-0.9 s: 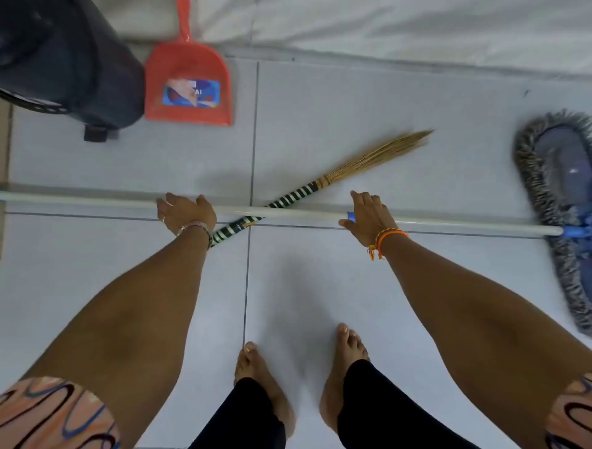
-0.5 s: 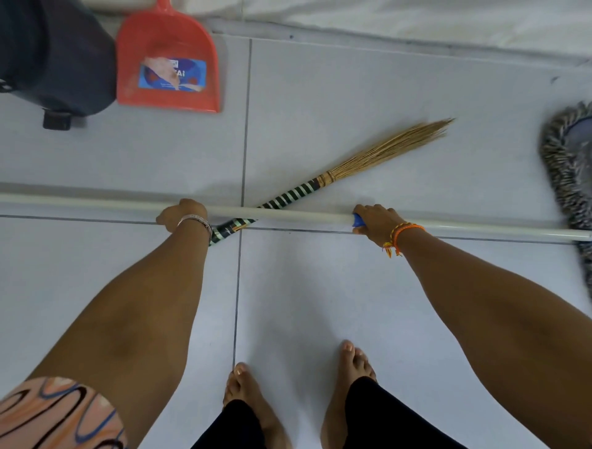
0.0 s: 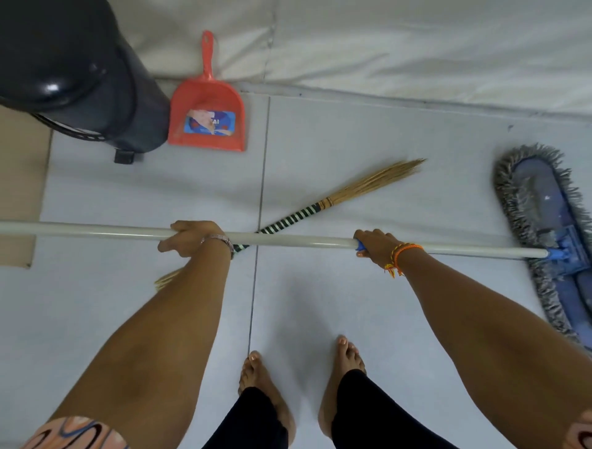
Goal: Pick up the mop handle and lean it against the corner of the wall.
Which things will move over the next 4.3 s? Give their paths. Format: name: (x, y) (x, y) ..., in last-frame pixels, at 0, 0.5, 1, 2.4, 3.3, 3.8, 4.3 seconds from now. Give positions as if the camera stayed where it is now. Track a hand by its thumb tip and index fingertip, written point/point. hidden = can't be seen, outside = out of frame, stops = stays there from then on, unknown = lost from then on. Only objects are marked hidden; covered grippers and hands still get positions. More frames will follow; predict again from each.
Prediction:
right hand: (359, 250)/(361, 244) (364, 236)/(362, 215) unknown

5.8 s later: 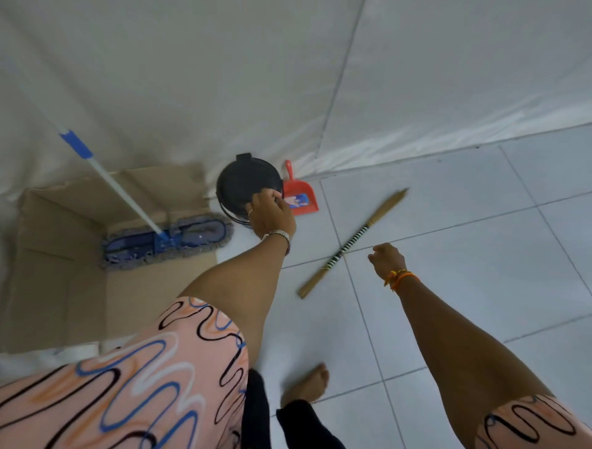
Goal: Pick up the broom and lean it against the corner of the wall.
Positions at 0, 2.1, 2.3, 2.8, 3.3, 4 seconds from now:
straw broom with striped handle: (352, 242) (350, 248) (348, 238) (337, 180) (232, 182) (83, 196)
left hand: (279, 202)/(283, 199) (314, 266)/(315, 272) (308, 250)/(306, 254) (286, 148)/(273, 151) (172, 85)/(184, 100) outside
right hand: (374, 257)/(377, 253) (364, 240)/(357, 239) (362, 232)/(357, 231) (353, 190)/(346, 189) (248, 205)/(242, 198) (111, 222)/(113, 216)

